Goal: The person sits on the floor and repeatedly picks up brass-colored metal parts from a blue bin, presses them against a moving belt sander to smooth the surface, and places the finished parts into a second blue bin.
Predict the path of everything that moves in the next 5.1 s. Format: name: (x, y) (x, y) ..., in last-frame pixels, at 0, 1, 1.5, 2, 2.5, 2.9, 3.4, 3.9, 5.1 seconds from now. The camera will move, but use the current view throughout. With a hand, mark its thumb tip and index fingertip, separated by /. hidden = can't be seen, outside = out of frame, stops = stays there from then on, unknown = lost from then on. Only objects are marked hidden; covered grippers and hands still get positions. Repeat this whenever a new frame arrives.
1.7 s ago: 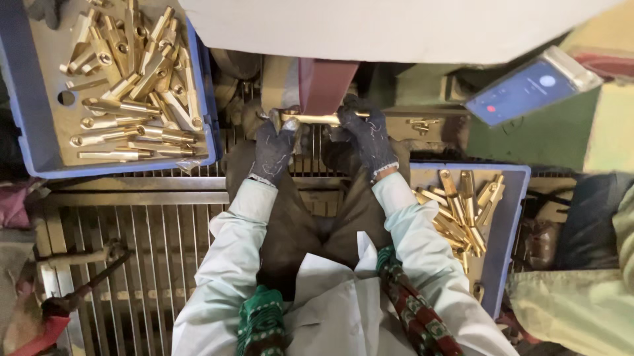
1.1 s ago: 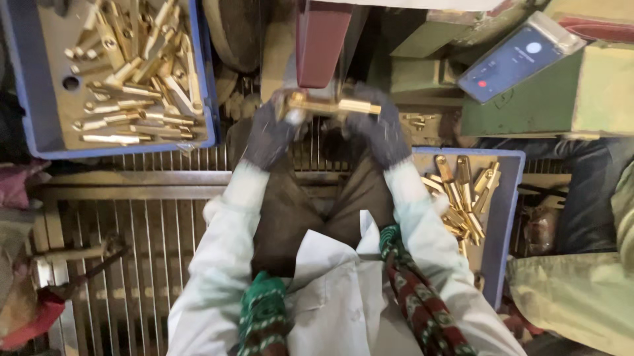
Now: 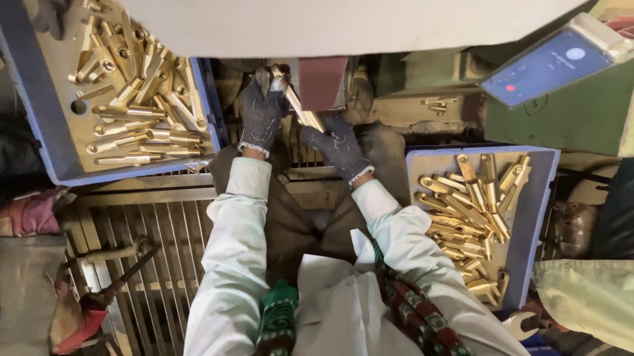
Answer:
brass handle-shaped part: (297, 102) (330, 115) (318, 111) (323, 117) (362, 156) (356, 120) (345, 116) (341, 119) (326, 132)
left hand: (278, 78)/(275, 81) (293, 135)/(295, 111) (291, 114)/(282, 109) (293, 118)/(292, 112) (324, 172)/(330, 136) (321, 119)/(319, 113) (313, 122)/(316, 121) (306, 126)/(305, 121) (320, 126)/(315, 109)
right hand: (304, 131)/(305, 126) (352, 123)/(361, 99) (337, 107)/(345, 93) (343, 114)/(352, 96) (386, 170)/(398, 139) (375, 125)/(384, 110) (368, 117)/(378, 103) (361, 120)/(378, 99) (321, 171)/(322, 138)

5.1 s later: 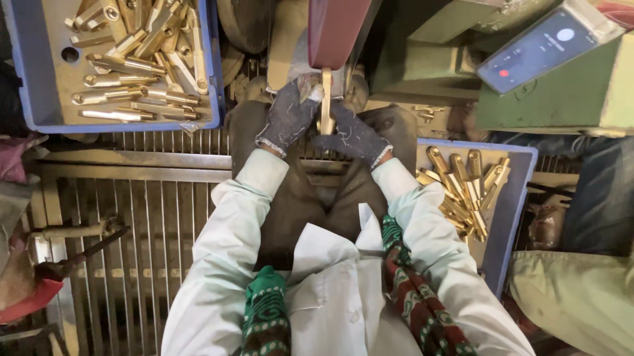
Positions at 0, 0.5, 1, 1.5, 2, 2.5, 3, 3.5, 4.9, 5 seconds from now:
brass handle-shaped part: (327, 102) (323, 116) (333, 131) (331, 115) (324, 103) (260, 130) hidden hidden hidden hidden
left hand: (322, 91)/(318, 77) (307, 107)/(310, 93) (333, 135)/(321, 102) (321, 95)/(327, 80) (312, 92)/(315, 89) (210, 109)/(232, 108) (131, 112)/(142, 100) (173, 104)/(188, 91) (348, 167)/(349, 147) (327, 160)/(326, 139)
right hand: (318, 141)/(321, 110) (316, 121)/(311, 123) (327, 167)/(339, 131) (315, 154)/(319, 128) (316, 128)/(308, 118) (400, 120)/(418, 99) (482, 91)/(510, 80) (499, 79)/(531, 70) (361, 191)/(368, 155) (371, 195)/(370, 162)

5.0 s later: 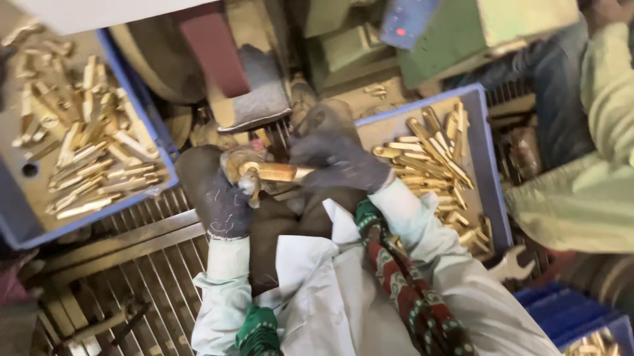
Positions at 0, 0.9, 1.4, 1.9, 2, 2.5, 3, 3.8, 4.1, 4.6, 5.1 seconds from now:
brass handle-shaped part: (277, 172) (247, 99) (249, 92) (222, 94) (223, 93) (226, 93) (227, 102) (247, 99) (248, 96) (248, 96) (274, 90)
left hand: (254, 170)/(254, 151) (219, 106)/(225, 111) (223, 104)/(213, 96) (191, 87)/(181, 69) (194, 76)/(189, 64) (205, 82)/(195, 87) (184, 109)/(185, 84) (217, 107)/(209, 109) (224, 106)/(226, 113) (207, 114)/(207, 92) (241, 103)/(240, 88)
right hand: (309, 188)/(296, 158) (259, 84)/(262, 81) (272, 95)/(272, 80) (242, 122)/(246, 107) (237, 119)/(242, 110) (233, 112)/(238, 107) (252, 122)/(255, 91) (260, 83)/(265, 74) (256, 83)/(266, 72) (271, 100)/(278, 65) (291, 93)/(297, 67)

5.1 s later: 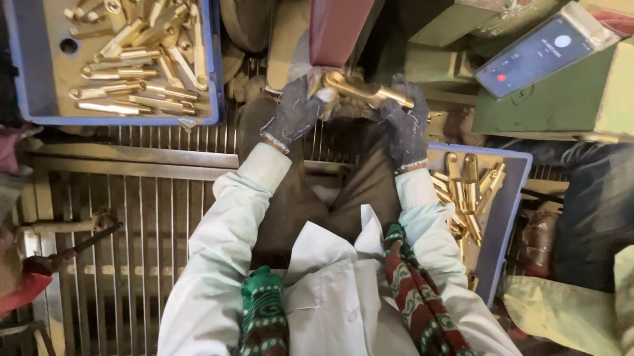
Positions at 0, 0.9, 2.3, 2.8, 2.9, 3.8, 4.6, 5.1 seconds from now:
brass handle-shaped part: (369, 92) (346, 87) (348, 127) (323, 115) (323, 118) (346, 151) (331, 100) (184, 102)
left hand: (333, 92)/(334, 76) (316, 82)/(314, 86) (340, 125)/(345, 97) (318, 91)/(319, 88) (314, 93)/(314, 92) (346, 145)/(356, 117) (317, 84)/(323, 85) (133, 91)/(151, 83)
right hand: (387, 103)/(398, 79) (364, 83)/(373, 72) (341, 159)/(350, 122) (317, 145)/(317, 118) (314, 138)/(315, 125) (337, 188)/(329, 152) (318, 117)/(313, 107) (433, 171)/(443, 166)

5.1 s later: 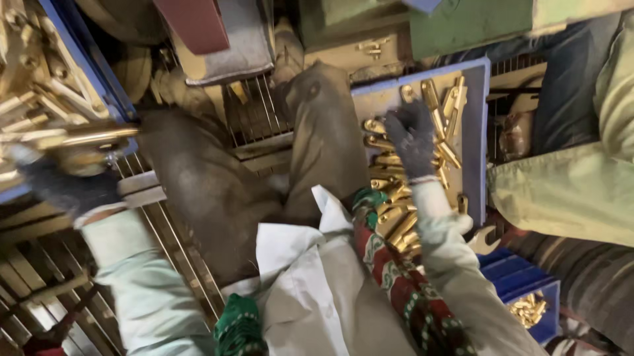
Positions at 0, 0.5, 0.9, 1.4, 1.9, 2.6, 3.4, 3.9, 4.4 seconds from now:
brass handle-shaped part: (84, 138) (6, 128) (6, 128) (6, 128) (6, 128) hidden hidden hidden hidden
brass handle-shaped part: hidden (443, 144) (303, 128) (235, 75) (232, 56) (187, 70) (193, 48) (210, 85) (217, 50)
left hand: (12, 152)/(34, 132) (52, 134)/(72, 106) (263, 146)/(259, 112) (197, 104)/(193, 73) (198, 67)/(199, 81) (139, 74)/(117, 29) (164, 29)/(148, 36) (151, 121)/(153, 66) (179, 67)/(182, 66)
right hand: (387, 116)/(396, 107) (422, 154)/(431, 162) (327, 168)/(328, 120) (268, 73)/(265, 55) (252, 40)/(256, 28) (220, 101)/(221, 72) (206, 78)/(211, 69) (250, 95)/(249, 53) (241, 41)/(246, 22)

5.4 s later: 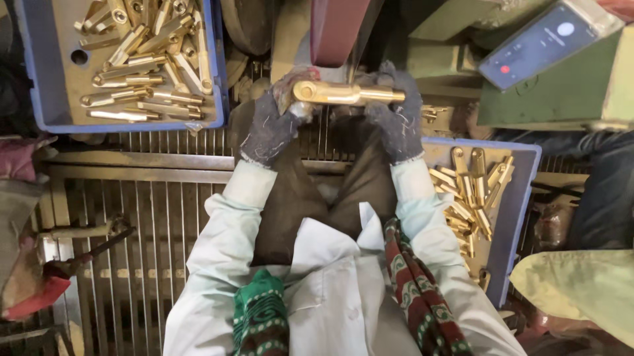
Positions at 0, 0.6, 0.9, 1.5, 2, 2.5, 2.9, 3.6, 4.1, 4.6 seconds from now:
brass handle-shaped part: (347, 94) (358, 95) (349, 94) (343, 94) (335, 91) (345, 140) (327, 112) (331, 118) (336, 140) (327, 120)
left hand: (306, 104)/(310, 79) (326, 92)/(323, 83) (322, 91)/(318, 95) (311, 96)/(307, 103) (308, 87)/(304, 88) (329, 141)/(333, 116) (321, 93)/(320, 88) (325, 106)/(321, 92) (332, 126)/(343, 108) (317, 103)/(321, 103)
right hand: (370, 106)/(381, 79) (378, 95)/(384, 83) (368, 90)/(373, 87) (361, 87)/(370, 79) (357, 86)/(366, 76) (343, 168)/(357, 137) (319, 147)/(320, 122) (327, 146)/(324, 132) (324, 184)/(325, 150) (313, 134)/(312, 136)

